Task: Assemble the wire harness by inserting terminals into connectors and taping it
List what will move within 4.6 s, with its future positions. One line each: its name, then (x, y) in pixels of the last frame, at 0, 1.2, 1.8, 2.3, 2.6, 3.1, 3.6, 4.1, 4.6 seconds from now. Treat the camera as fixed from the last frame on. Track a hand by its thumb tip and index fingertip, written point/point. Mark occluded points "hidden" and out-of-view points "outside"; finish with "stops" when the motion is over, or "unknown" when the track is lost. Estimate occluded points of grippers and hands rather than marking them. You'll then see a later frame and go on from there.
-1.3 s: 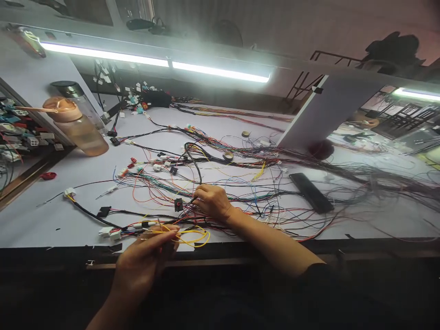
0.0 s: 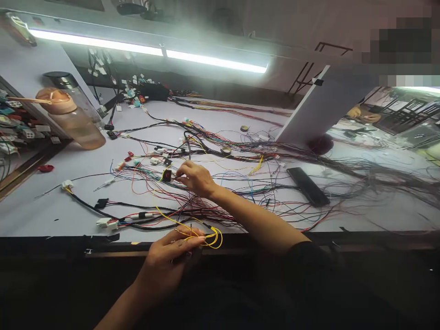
yellow wire bundle: (208, 237) (206, 233) (182, 209) (198, 207) (184, 203) (199, 190) (198, 184) (195, 186) (193, 186)
small black connector with dark wire loops: hidden (192, 247) (144, 205) (163, 205) (168, 205) (164, 196) (153, 189) (94, 193) (164, 208)
black connector on taped harness branch: (167, 175) (144, 193) stops
left hand: (191, 248)/(206, 241) (192, 240)/(206, 230) (156, 205)/(153, 196) (177, 206)/(173, 195) (182, 205)/(179, 193) (173, 197)/(168, 184) (145, 193)/(151, 179) (92, 195)/(90, 187) (157, 207)/(160, 198)
right hand: (176, 180)/(176, 176) (133, 149)/(135, 170) (212, 209)/(215, 218) (229, 197)/(224, 198) (189, 202)/(184, 203) (210, 176)/(204, 172) (225, 163)/(225, 164) (213, 177)/(213, 179) (192, 202)/(191, 202)

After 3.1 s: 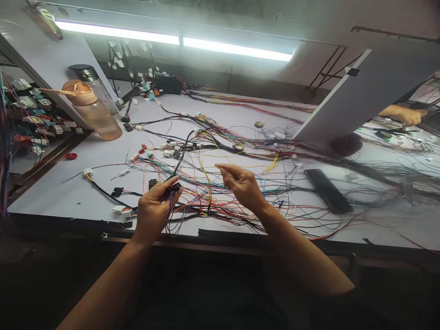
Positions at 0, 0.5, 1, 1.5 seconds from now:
small black connector with dark wire loops: (174, 189) (164, 181) (109, 181) (174, 201)
left hand: (183, 191)/(178, 178) (156, 185)/(163, 172) (107, 184)/(105, 175) (167, 200)/(170, 191)
right hand: (221, 172)/(215, 167) (239, 160)/(238, 160) (226, 174)/(226, 175) (203, 197)/(201, 198)

